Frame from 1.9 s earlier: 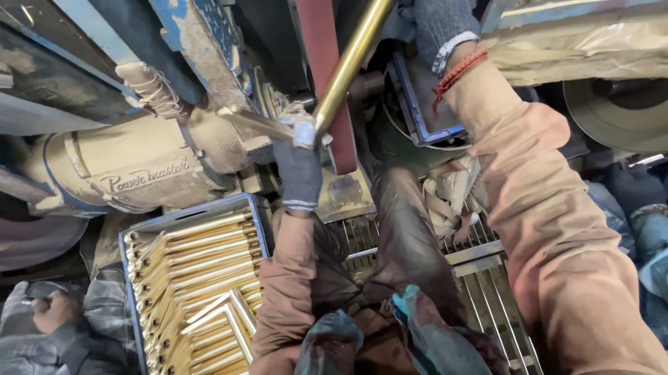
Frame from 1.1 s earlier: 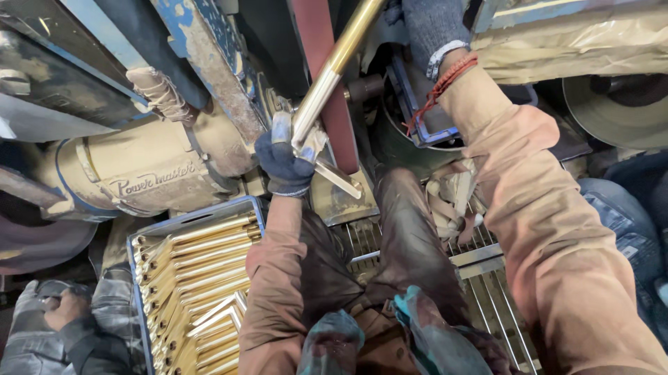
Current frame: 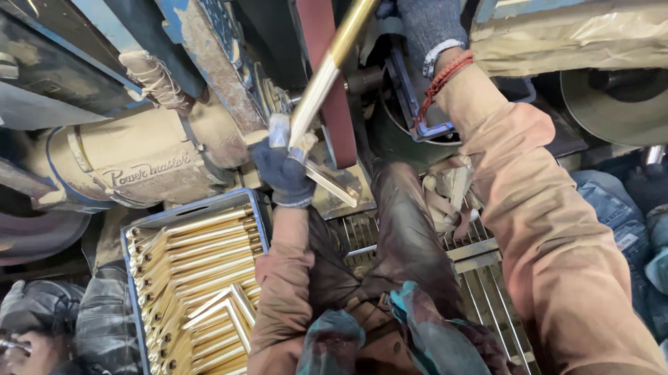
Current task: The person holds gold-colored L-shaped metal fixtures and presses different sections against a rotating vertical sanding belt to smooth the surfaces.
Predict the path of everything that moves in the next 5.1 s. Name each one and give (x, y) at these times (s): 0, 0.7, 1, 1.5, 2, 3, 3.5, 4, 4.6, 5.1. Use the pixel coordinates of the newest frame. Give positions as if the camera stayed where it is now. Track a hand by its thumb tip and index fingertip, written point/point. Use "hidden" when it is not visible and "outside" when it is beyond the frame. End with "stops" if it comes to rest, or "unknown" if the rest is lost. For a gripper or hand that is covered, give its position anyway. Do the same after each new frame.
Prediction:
gold L-shaped metal fixture: (318, 89) (329, 88) (320, 90) (325, 100) (320, 94) (316, 99) (314, 104) (312, 110) (312, 124) (305, 132)
left hand: (309, 135)/(295, 139) (293, 136)/(308, 131) (302, 143)/(295, 141) (304, 150)/(295, 146) (302, 150)/(295, 148) (292, 154)/(281, 151) (293, 162)/(281, 165) (290, 166)/(284, 162) (270, 177)/(282, 167) (287, 183)/(279, 183)
right hand: outside/(398, 1) outside (388, 5)/(391, 3) (385, 6)/(389, 3) (380, 11)/(385, 6) outside (365, 1)/outside (366, 18)/(365, 5) (362, 27)/(364, 18) (364, 35)/(365, 24)

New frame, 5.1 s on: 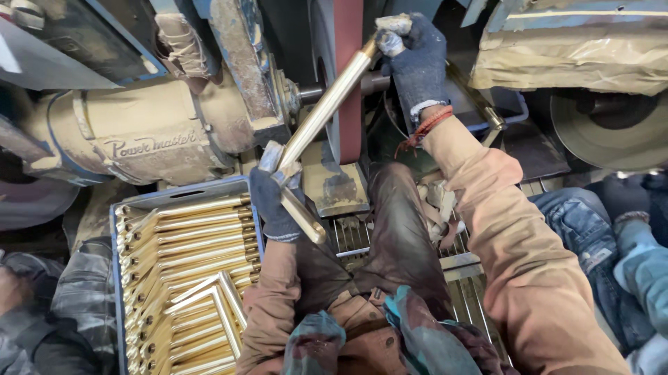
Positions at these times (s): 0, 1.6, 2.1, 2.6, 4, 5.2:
gold L-shaped metal fixture: (316, 118) (359, 70) (357, 67) (371, 85) (266, 196) (316, 62)
left hand: (294, 166)/(286, 165) (372, 138)/(377, 132) (344, 122)/(353, 117) (303, 122)/(316, 117) (293, 205)/(305, 199) outside

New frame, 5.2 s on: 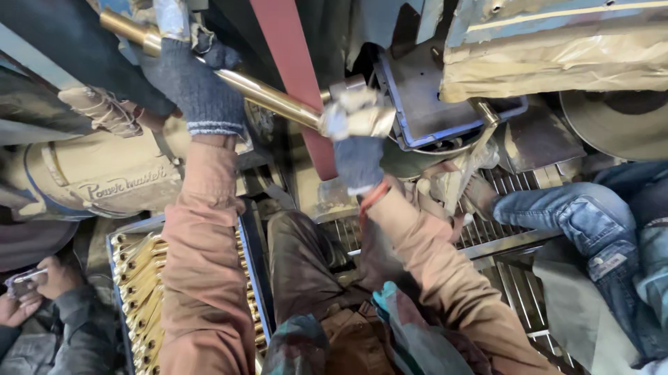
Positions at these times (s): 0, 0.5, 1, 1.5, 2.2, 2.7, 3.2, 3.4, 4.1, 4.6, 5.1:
gold L-shaped metal fixture: (266, 97) (268, 87) (279, 91) (289, 96) (312, 105) (312, 106) (305, 199) (314, 198) (303, 110) (311, 118) (326, 115)
left hand: (169, 23)/(170, 33) outside/(174, 16) outside (196, 9)/(171, 3) (222, 15)/outside outside (176, 134)/(188, 128) (217, 150)/(202, 132) (210, 46)/(197, 39) (223, 47)/(211, 42) (235, 51)/(198, 22)
right hand: (328, 105)/(328, 112) (321, 67)/(313, 71) (334, 133)/(343, 133) (344, 94)/(336, 92) (351, 156)/(353, 152) (357, 115)/(348, 111) (380, 204)/(377, 179) (382, 233)/(387, 201) (356, 136)/(357, 126) (364, 129)/(356, 142) (371, 151)/(372, 128)

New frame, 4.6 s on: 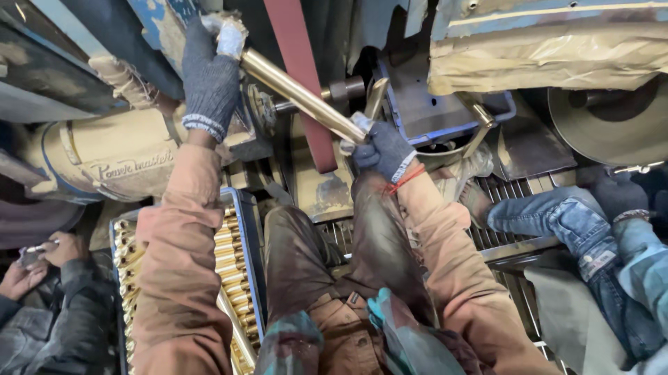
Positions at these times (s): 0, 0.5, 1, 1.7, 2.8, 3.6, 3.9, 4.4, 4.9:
gold L-shaped metal fixture: (310, 103) (324, 102) (322, 122) (333, 105) (339, 107) (335, 115) (336, 121) (342, 155) (347, 241)
left hand: (233, 32)/(223, 28) (243, 38)/(213, 12) (256, 49)/(237, 36) (246, 46)/(218, 19) (255, 41)/(224, 26) (259, 55)/(217, 41) (264, 58)/(229, 43) (256, 103)/(240, 90) (236, 211)/(247, 185)
right hand: (359, 117)/(351, 130) (365, 139)/(367, 118) (365, 137)/(355, 143) (379, 139)/(379, 122) (385, 146)/(385, 126) (388, 147)/(382, 136) (383, 154)/(380, 147) (398, 174)/(389, 176) (390, 257)/(398, 258)

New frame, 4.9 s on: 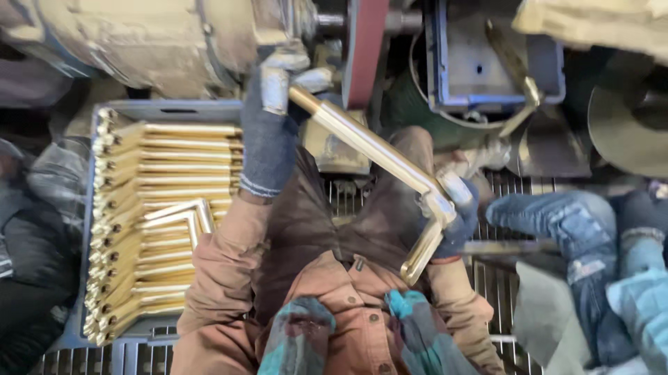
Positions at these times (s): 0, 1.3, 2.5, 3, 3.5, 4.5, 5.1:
gold L-shaped metal fixture: (384, 156) (319, 230) (217, 216) (221, 217) stops
left hand: (272, 79)/(287, 59) (268, 257)/(271, 237) (237, 270)/(211, 267) (237, 272)/(210, 260) (237, 277)/(209, 256) (219, 310)/(202, 294) (241, 250)/(216, 233)
right hand: (419, 192)/(430, 192) (359, 198)/(343, 195) (378, 171)/(369, 166) (376, 173)/(368, 165) (365, 172)/(356, 166) (361, 175)/(354, 169) (364, 179)/(355, 175)

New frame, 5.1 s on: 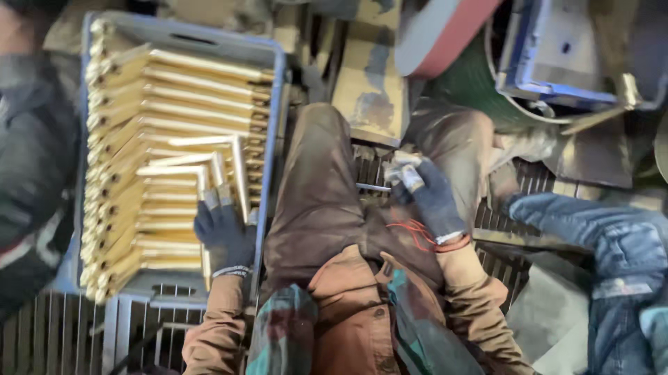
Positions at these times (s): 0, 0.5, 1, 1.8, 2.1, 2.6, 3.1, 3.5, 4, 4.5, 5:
gold L-shaped metal fixture: (618, 57) (618, 57) (590, 109) (544, 197) (450, 241) (457, 165) (451, 96) (450, 99) (449, 98) (445, 105) (448, 101)
left hand: (253, 218)/(227, 196) (258, 207)/(227, 186) (365, 177)/(354, 143) (395, 217)/(403, 194) (371, 207)/(379, 190) (375, 141)/(373, 115) (390, 67)/(390, 58) (386, 71)/(383, 59) (391, 66)/(398, 73) (385, 79)/(391, 87) (389, 75)/(382, 55)
right hand: (408, 171)/(397, 162) (485, 151)/(487, 127) (595, 78)/(617, 69) (496, 211)/(494, 196) (507, 226)/(498, 204) (504, 151)/(494, 155) (494, 91)/(486, 91) (487, 92)/(482, 97) (481, 92)/(477, 101) (460, 119)/(478, 100) (481, 98)/(474, 94)

